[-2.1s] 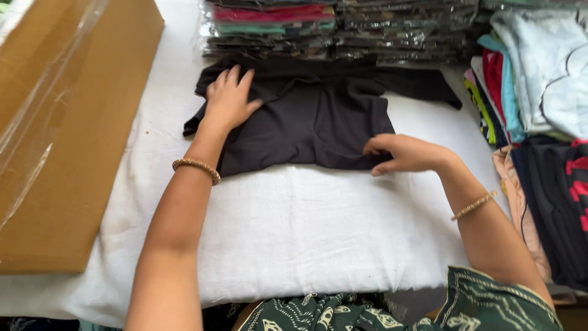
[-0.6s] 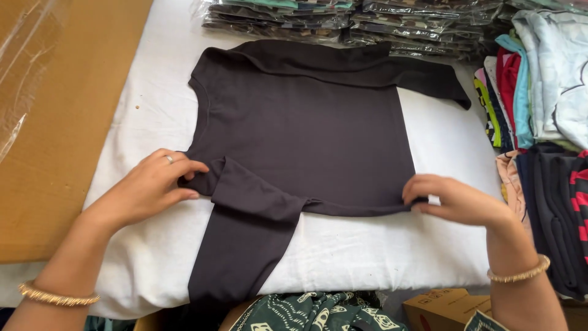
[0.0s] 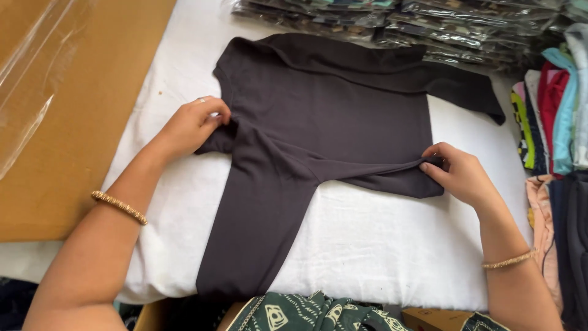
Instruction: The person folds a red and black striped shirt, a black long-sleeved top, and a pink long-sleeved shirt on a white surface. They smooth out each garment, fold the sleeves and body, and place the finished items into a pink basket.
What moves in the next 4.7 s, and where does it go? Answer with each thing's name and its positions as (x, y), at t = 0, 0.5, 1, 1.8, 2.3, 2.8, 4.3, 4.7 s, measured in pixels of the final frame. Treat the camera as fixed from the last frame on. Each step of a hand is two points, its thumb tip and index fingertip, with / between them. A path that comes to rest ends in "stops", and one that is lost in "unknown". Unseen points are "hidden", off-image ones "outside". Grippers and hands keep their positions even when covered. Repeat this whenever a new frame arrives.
black long-sleeved top: (317, 124) (307, 125) (287, 137) (308, 118) (319, 119) (308, 112) (311, 123) (316, 125)
left hand: (220, 119)/(222, 116) (213, 116)/(221, 117) (216, 119)/(224, 121) (213, 133)/(228, 109) (203, 130)/(227, 121) (261, 193)/(279, 157) (325, 188)/(318, 167) (316, 203)/(293, 183)
right hand: (424, 167)/(425, 158) (240, 314)/(205, 309) (197, 294)/(190, 300) (409, 170)/(407, 157) (420, 166)/(429, 147) (388, 74)/(406, 53) unknown

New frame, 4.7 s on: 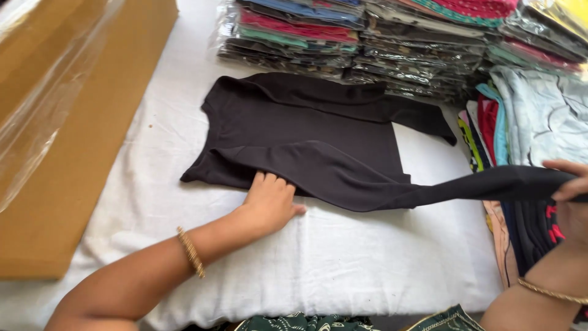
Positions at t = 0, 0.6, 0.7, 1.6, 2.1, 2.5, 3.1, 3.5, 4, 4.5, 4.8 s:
left hand: (307, 211)/(284, 195) (312, 197)/(313, 165) (311, 197)/(311, 164) (280, 137)/(295, 129) (275, 165)/(284, 125) (276, 145)/(282, 118) (267, 150)/(275, 132) (234, 121)/(238, 109) (193, 163)/(197, 155) (202, 171)/(192, 165) (207, 167)/(201, 154)

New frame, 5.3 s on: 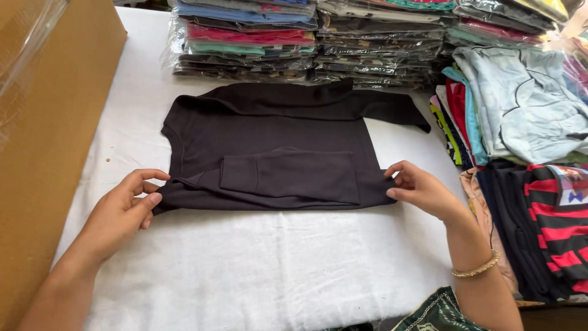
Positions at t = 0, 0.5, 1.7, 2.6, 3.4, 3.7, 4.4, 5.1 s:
black long-sleeved top: (274, 149) (276, 152) (266, 154) (272, 149) (268, 147) (264, 146) (271, 137) (267, 149)
left hand: (165, 198)/(170, 178) (159, 208)/(167, 199) (162, 215)/(181, 190) (241, 174)/(239, 161) (274, 208)/(276, 173) (257, 210)/(256, 172) (276, 161)/(273, 131) (245, 128)/(240, 112)
right hand: (389, 195)/(387, 180) (394, 204)/(387, 188) (338, 179)/(338, 152) (352, 171)/(345, 169) (320, 203)/(309, 175) (318, 203)/(308, 176) (317, 171)/(310, 146) (389, 84)/(389, 82)

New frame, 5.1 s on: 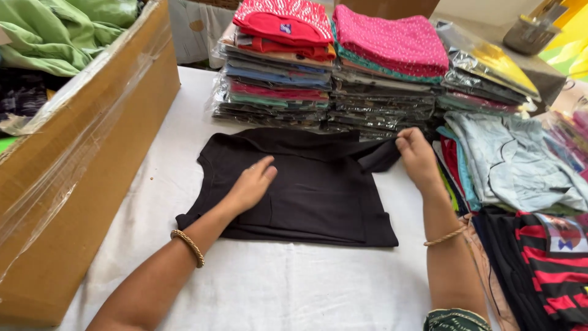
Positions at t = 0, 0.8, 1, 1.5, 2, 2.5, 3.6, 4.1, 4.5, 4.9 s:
black long-sleeved top: (289, 188) (292, 195) (295, 195) (293, 199) (294, 198) (294, 196) (291, 199) (293, 202) (293, 200) (294, 204)
left hand: (273, 169)/(270, 155) (240, 161)/(233, 145) (223, 157)/(221, 143) (234, 144)/(230, 137) (232, 151)/(232, 135) (235, 155)/(237, 140) (224, 151)/(224, 140) (209, 154)/(210, 149) (212, 151)/(211, 139) (234, 157)/(234, 140)
right hand: (398, 142)/(398, 140) (371, 164)/(366, 150) (372, 168)/(361, 155) (368, 167)/(365, 161) (371, 173)/(368, 171) (382, 172)/(371, 164) (367, 174)/(359, 174) (372, 181)/(364, 181) (362, 176)/(361, 178) (352, 176)/(350, 158)

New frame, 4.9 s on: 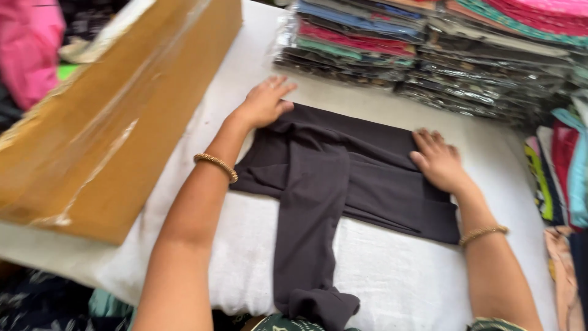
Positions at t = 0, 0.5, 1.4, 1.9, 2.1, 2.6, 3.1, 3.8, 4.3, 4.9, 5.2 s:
black long-sleeved top: (345, 170) (339, 166) (335, 170) (342, 167) (342, 165) (345, 164) (345, 162) (343, 164) (338, 164) (337, 160) (331, 161)
left hand: (289, 107)/(293, 88) (300, 132)/(302, 107) (309, 107)/(326, 122) (312, 107)/(324, 122) (314, 137)/(325, 119) (310, 133)/(322, 120) (310, 135)/(324, 130) (311, 133)/(319, 128) (351, 144)/(361, 121) (404, 221)/(408, 187) (436, 232)/(438, 228)
right hand: (419, 152)/(421, 130) (431, 157)/(434, 136) outside (479, 136)/(480, 120) (476, 154)/(473, 140) (496, 174)/(500, 157) (509, 166)/(510, 162) (478, 117)/(477, 109) (421, 138)/(417, 114) (438, 143)/(445, 136) (434, 147)/(443, 137)

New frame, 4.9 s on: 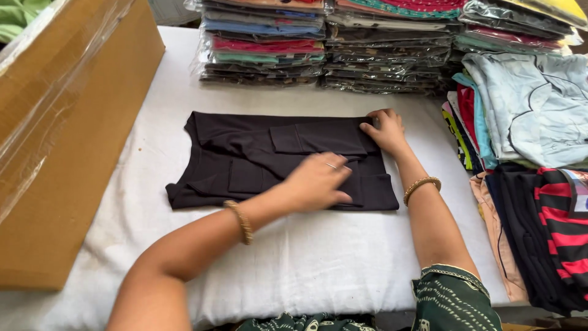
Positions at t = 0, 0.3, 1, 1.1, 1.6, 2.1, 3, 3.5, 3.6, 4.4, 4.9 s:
black long-sleeved top: (285, 161) (276, 162) (228, 169) (223, 166) (229, 164) (263, 117) (324, 145) (324, 147) (325, 146) (320, 144) (551, 232)
left hand: (347, 199)/(344, 167) (380, 202)/(381, 198) (181, 173)/(181, 173) (170, 180)/(164, 178) (177, 197)/(161, 189) (159, 83)/(153, 55) (289, 141)/(302, 127) (326, 145)/(324, 117) (327, 144)/(324, 116) (277, 168)/(286, 161) (504, 110)/(536, 95)
right hand: (366, 124)/(371, 116) (362, 128)/(368, 118) (207, 116)/(190, 111) (194, 123)/(182, 117) (199, 126)/(201, 110) (326, 80)/(325, 44) (360, 135)/(353, 113) (325, 135)/(327, 112) (326, 134)/(327, 112) (359, 175)/(356, 169) outside

